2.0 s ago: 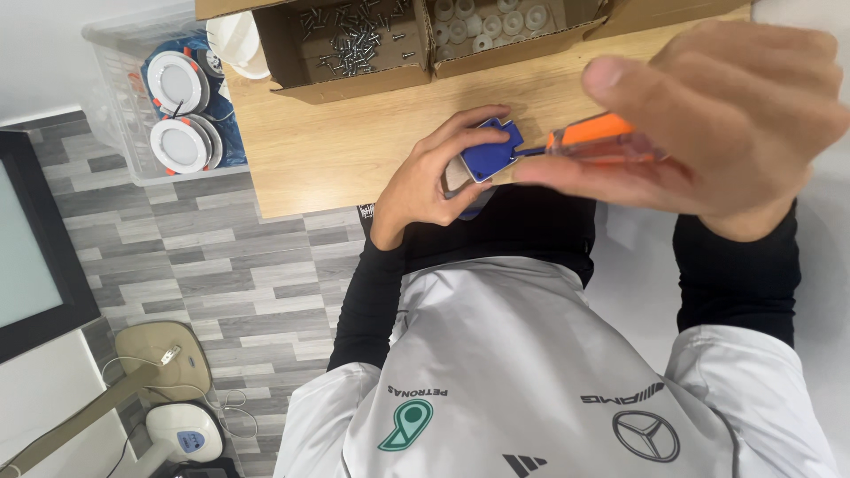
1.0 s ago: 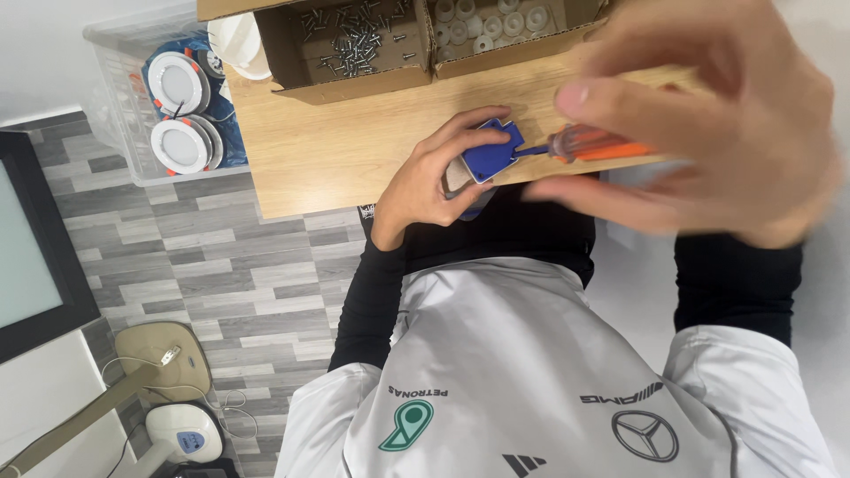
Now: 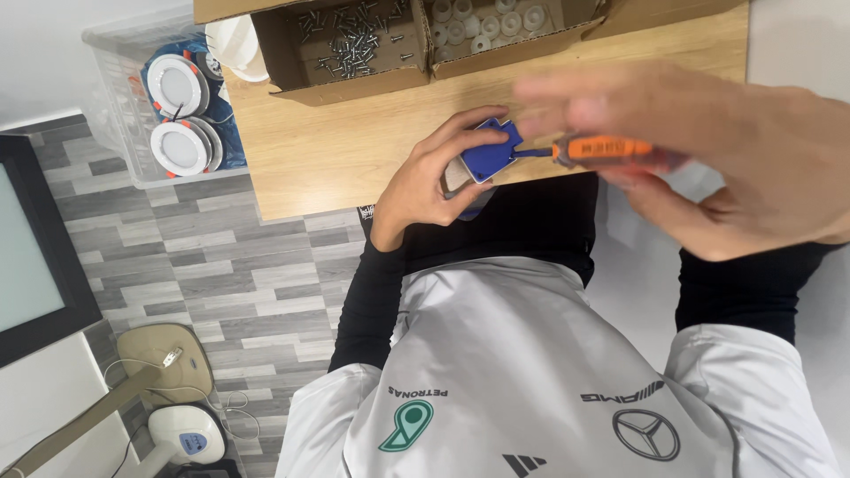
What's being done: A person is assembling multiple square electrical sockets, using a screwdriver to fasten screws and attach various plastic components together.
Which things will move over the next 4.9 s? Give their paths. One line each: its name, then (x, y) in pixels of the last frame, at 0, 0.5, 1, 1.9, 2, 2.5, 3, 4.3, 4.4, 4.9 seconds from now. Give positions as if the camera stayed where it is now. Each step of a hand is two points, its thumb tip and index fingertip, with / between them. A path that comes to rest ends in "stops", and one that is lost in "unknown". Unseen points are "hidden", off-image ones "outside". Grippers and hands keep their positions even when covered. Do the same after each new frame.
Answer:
orange-handled screwdriver: (584, 150) (579, 147) (584, 132) (618, 56) (563, 33) (417, 3) outside (635, 57) (635, 75) (651, 96)
blue square socket: (489, 151) (489, 152) (489, 151) (482, 149) (480, 150) (472, 149) (472, 151) (471, 162) stops
small metal screw: (513, 155) (514, 153) (514, 153) (509, 140) (509, 140) (503, 139) (503, 143) (501, 151) stops
small metal screw: hidden hidden hidden hidden hidden hidden hidden (388, 88) (389, 105) (401, 130)
left hand: (489, 176)/(506, 137) (490, 174)/(506, 137) (494, 178)/(505, 135) (504, 190)/(500, 131) (505, 192)/(498, 130) (501, 187)/(497, 129) (501, 188)/(497, 130) (384, 132)/(363, 103) (396, 133)/(369, 97) (410, 134)/(401, 123)
right hand: (623, 156)/(567, 100) (517, 169)/(586, 99) (568, 152)/(560, 114) (642, 71)/outside (581, 43)/outside (424, 11)/outside outside (731, 47)/(702, 4) (738, 73)/(706, 29) (748, 96)/(714, 58)

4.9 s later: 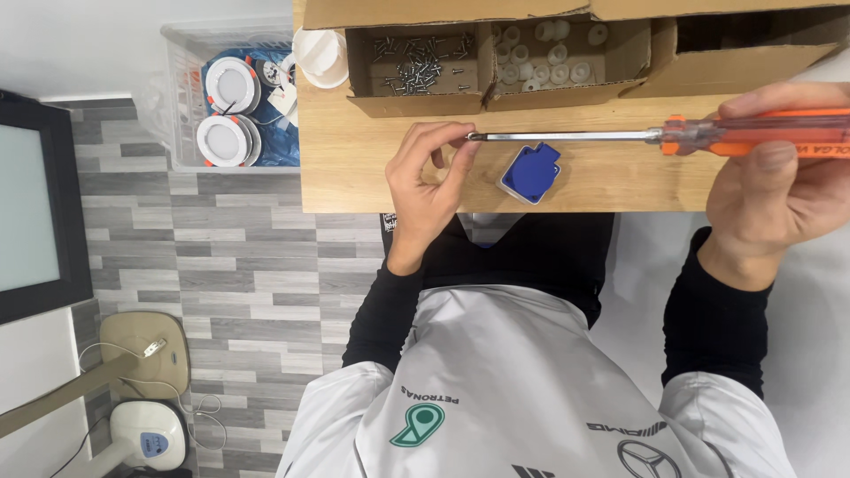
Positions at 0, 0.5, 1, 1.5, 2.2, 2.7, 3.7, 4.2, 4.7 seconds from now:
orange-handled screwdriver: (697, 135) (705, 150) (720, 195) (721, 151) (687, 132) (679, 147) (673, 159) stops
blue square socket: (530, 174) (530, 174) (533, 171) (543, 165) stops
small metal screw: (556, 169) (557, 168) (558, 167) (557, 145) stops
small metal screw: (471, 137) (483, 154) (553, 204) (574, 175) (577, 172) (571, 175) (577, 171) stops
left hand: (475, 143)/(470, 132) (485, 154)/(480, 146) (533, 208)/(552, 172) (555, 198)/(556, 153) (547, 192)/(559, 153) stops
right hand: (785, 141)/(752, 112) (796, 160)/(753, 126) (759, 206)/(740, 155) (731, 165)/(772, 111) (665, 153)/(778, 53) (607, 162)/(757, 83) (637, 188)/(720, 92) (621, 168)/(727, 87) (692, 182)/(739, 103)

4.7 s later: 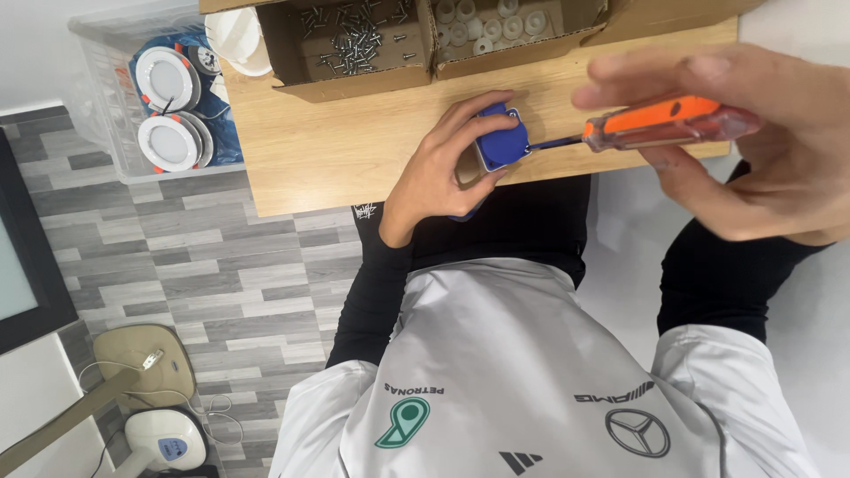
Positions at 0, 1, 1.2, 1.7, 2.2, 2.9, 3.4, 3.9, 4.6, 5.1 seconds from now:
orange-handled screwdriver: (631, 129) (630, 122) (625, 113) (617, 129) (625, 130) (626, 149) (624, 131) (606, 143) (613, 134) (614, 122)
right hand: (658, 147)/(699, 60) (644, 142)/(672, 44) (620, 139)/(655, 32) (563, 162)/(660, 59) (595, 157)/(657, 87) (669, 157)/(641, 110) (562, 163)/(690, 106) (616, 157)/(643, 102) (634, 147)/(640, 87) (565, 141)/(642, 83)

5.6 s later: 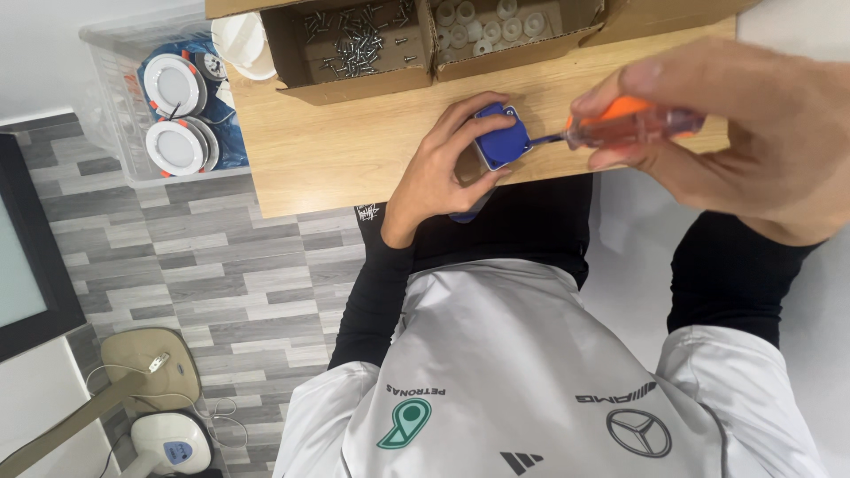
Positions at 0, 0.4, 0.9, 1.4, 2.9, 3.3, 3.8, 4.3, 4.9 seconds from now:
orange-handled screwdriver: (604, 127) (613, 93) (573, 31) (427, 11) (565, 92) (626, 128) (666, 151) (686, 143) (695, 140)
blue square socket: (499, 138) (499, 139) (498, 135) (494, 134) (498, 144) (498, 144) (498, 144) (498, 144) (504, 156)
small metal screw: (509, 112) (503, 112) (496, 109) (494, 106) (490, 126) (490, 126) hidden hidden hidden
small metal screw: hidden hidden hidden hidden (352, 96) (391, 125) (438, 145) (487, 182) (534, 180)
left hand: (512, 167)/(513, 122) (513, 172)/(509, 122) (514, 171)/(500, 120) (512, 168)/(501, 114) (391, 137)/(380, 115) (413, 128)/(386, 102) (442, 141)/(437, 132) (494, 177)/(495, 166) (496, 184)/(517, 149)
right hand: (606, 145)/(597, 100) (578, 107)/outside (653, 56)/outside (465, 22)/outside (666, 102)/(743, 51) (729, 154)/(807, 98) (777, 170)/outside (749, 146)/(722, 88) (716, 135)/(713, 98)

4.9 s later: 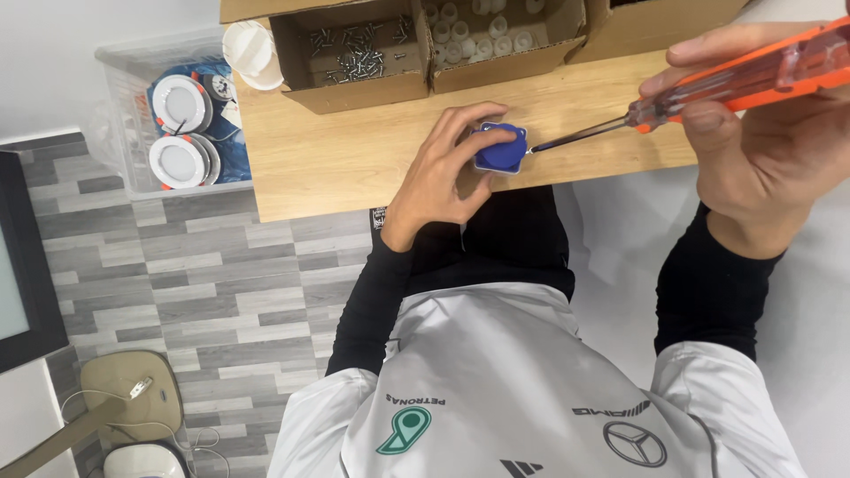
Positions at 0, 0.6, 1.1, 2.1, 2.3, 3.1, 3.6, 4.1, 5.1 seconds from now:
orange-handled screwdriver: (677, 102) (645, 100) (639, 84) (644, 100) (631, 110) (632, 115) (636, 106) (635, 114) (625, 122)
left hand: (492, 173)/(511, 135) (511, 181)/(506, 121) (514, 183)/(511, 118) stops
right hand: (696, 91)/(692, 65) (643, 98)/(749, 2) (593, 93)/outside (594, 109)/(705, 23) (601, 115)/(700, 30) (578, 127)/(698, 40) (633, 139)/(711, 18) (572, 116)/(700, 34) (563, 141)/(675, 51)

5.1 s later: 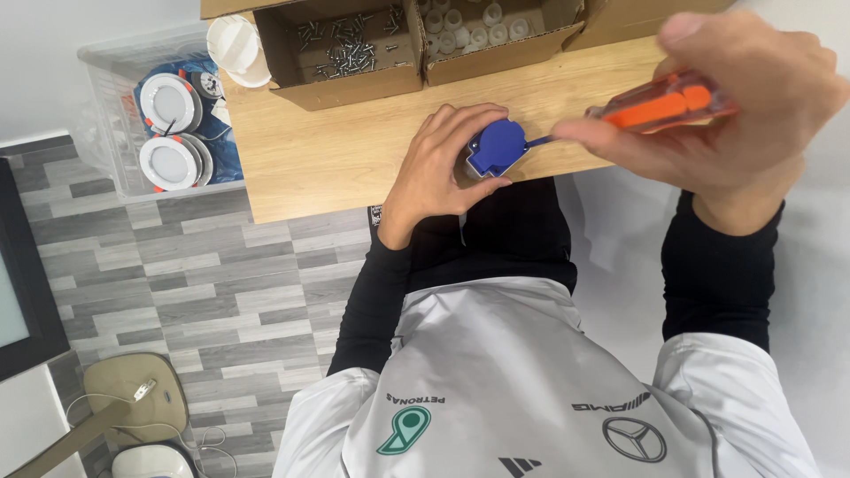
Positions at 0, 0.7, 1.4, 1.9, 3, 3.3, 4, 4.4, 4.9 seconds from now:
orange-handled screwdriver: (624, 114) (616, 111) (612, 128) (603, 123) (606, 117) (609, 134) (609, 93) (625, 55) (435, 18)
right hand: (560, 136)/(675, 39) (596, 117)/(647, 32) (625, 150)/(632, 77) (549, 146)/(643, 60) (558, 113)/(629, 58) (628, 138)/(599, 110) (584, 109)/outside (683, 57)/(686, 8) (451, 34)/outside

